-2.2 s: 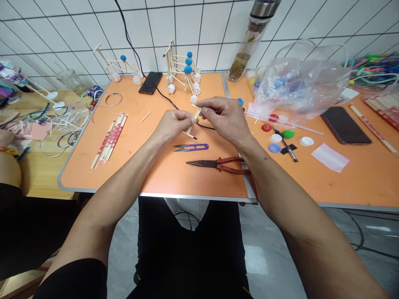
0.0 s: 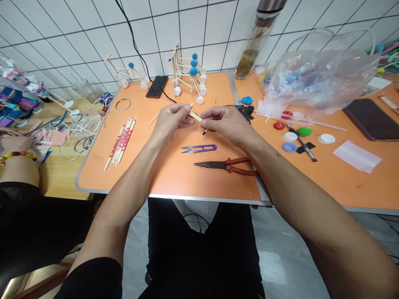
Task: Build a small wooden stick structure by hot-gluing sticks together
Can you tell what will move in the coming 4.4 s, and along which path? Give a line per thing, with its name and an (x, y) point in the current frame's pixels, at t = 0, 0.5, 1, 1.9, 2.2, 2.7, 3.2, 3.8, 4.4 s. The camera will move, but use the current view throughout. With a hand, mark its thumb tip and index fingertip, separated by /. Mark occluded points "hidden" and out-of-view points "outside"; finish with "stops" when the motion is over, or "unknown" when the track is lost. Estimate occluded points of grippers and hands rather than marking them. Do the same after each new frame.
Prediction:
I-shaped wooden stick frame: (196, 117) (202, 112) stops
left hand: (198, 101)/(191, 111) (197, 105)/(193, 112) (200, 103)/(196, 110) (192, 97)/(195, 108) (194, 101)/(189, 111) (194, 107)/(191, 113) stops
right hand: (197, 124)/(200, 121) (202, 112)/(209, 105) (206, 101)/(213, 108) (207, 101)/(214, 105) (209, 101)/(214, 105) (209, 103)/(214, 105) stops

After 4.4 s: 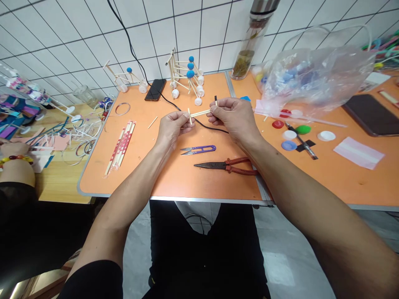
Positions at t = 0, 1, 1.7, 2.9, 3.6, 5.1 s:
I-shaped wooden stick frame: (202, 112) (184, 132) (182, 135) (182, 135) (176, 130) (176, 130)
left hand: (194, 110)/(189, 117) (161, 106)/(160, 104) (173, 112)/(177, 108) (172, 128)/(175, 129) (170, 127)/(172, 119) (176, 136)/(177, 126)
right hand: (204, 106)/(212, 107) (181, 124)/(181, 127) (216, 118)/(208, 119) (209, 131)/(204, 135) (188, 147)/(183, 135) (180, 154)/(178, 139)

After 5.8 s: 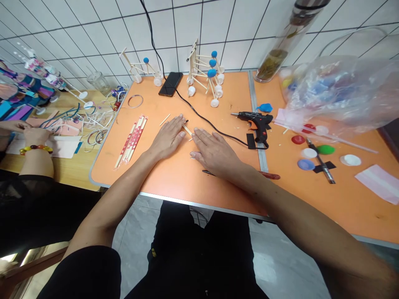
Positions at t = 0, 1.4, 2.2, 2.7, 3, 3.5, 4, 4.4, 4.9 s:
I-shaped wooden stick frame: (188, 130) (188, 130) (188, 130) (188, 130) (188, 130) (188, 134) (188, 121) (204, 130) (220, 147)
purple thread snips: (209, 156) (209, 156) (209, 156) (208, 155) (207, 155) (213, 146) (227, 122) (239, 126) (248, 122)
left hand: (185, 133)/(185, 121) (158, 111)/(155, 127) (157, 114)/(156, 124) (159, 115)/(159, 124) (173, 124)/(174, 125) (175, 126)/(177, 128) (176, 114)/(175, 116) (193, 118)/(189, 121) (208, 130)/(204, 133)
right hand: (192, 152)/(191, 136) (243, 123)/(234, 120) (244, 123)/(233, 123) (212, 156)/(213, 152) (214, 156)/(216, 156) (218, 153)/(219, 151) (231, 145)/(225, 131) (225, 130)/(229, 134) (224, 132)/(224, 129)

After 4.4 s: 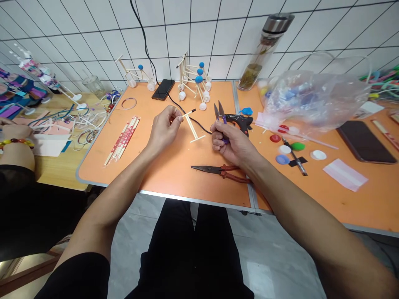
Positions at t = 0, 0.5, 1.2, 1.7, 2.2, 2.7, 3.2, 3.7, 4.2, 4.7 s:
I-shaped wooden stick frame: (191, 126) (205, 140) (212, 134) (210, 135) (186, 111) (189, 113) (191, 115) (192, 115) (191, 115) (181, 108)
purple thread snips: (221, 121) (230, 117) (240, 113) (236, 113) (216, 121) (210, 125) (210, 126) (210, 126) (209, 127) (207, 133)
left hand: (183, 117)/(179, 120) (196, 127)/(192, 130) (213, 140)/(206, 136) (217, 137)/(207, 140) (195, 106)/(187, 116) (198, 106)/(189, 118) (201, 108)/(191, 119) (201, 108)/(192, 119) (202, 108)/(192, 120) (191, 102)/(182, 113)
right hand: (210, 125)/(214, 130) (208, 126)/(210, 126) (214, 121)/(220, 124) (226, 107)/(221, 122) (215, 116)/(211, 131) (210, 119)/(205, 134) (210, 119)/(207, 136) (209, 120)/(207, 136) (208, 120)/(206, 136) (203, 133)/(206, 141)

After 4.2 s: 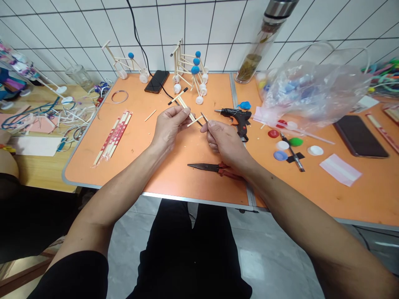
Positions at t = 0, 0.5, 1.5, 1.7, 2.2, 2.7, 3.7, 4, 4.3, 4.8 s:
I-shaped wooden stick frame: (187, 110) (175, 102) (190, 112) (192, 115) (196, 117) (196, 117) (190, 110) (196, 112) (201, 117) (193, 114)
purple thread snips: (207, 123) (204, 129) (203, 148) stops
left hand: (198, 102)/(187, 115) (186, 95)/(176, 107) (200, 106)/(188, 117) (202, 110)/(192, 120) (208, 113)/(198, 124) (211, 113)/(199, 124) (202, 103)/(193, 117) (206, 107)/(198, 112) (211, 117)/(204, 118) (204, 105)/(198, 116)
right hand: (205, 115)/(203, 132) (199, 129)/(203, 137) (197, 130)/(200, 131) (196, 126)/(203, 130) (200, 128)/(203, 132) (198, 128)/(204, 132) (200, 129)/(204, 120) (203, 117)/(205, 128) (203, 123)/(203, 127) (207, 113)/(209, 124)

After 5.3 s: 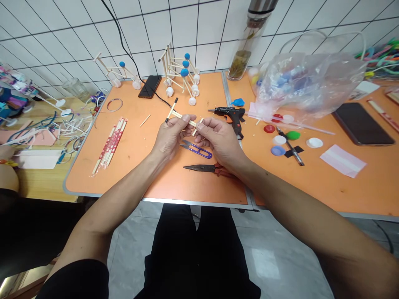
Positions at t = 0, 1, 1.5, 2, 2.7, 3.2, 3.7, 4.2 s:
I-shaped wooden stick frame: (185, 120) (185, 118) (188, 120) (189, 121) (175, 112) (175, 115) stops
left hand: (195, 110)/(191, 119) (196, 113)/(189, 128) (199, 118)/(193, 128) (200, 119)/(193, 130) (187, 109)/(177, 121) (185, 112)/(176, 121) (187, 112)/(179, 122) (185, 112)/(180, 122)
right hand: (193, 121)/(197, 130) (186, 132)/(195, 134) (187, 129)/(195, 132) (186, 130)/(195, 133) (196, 119)/(203, 121) (210, 110)/(218, 114) (204, 121)/(210, 122) (234, 96)/(238, 99)

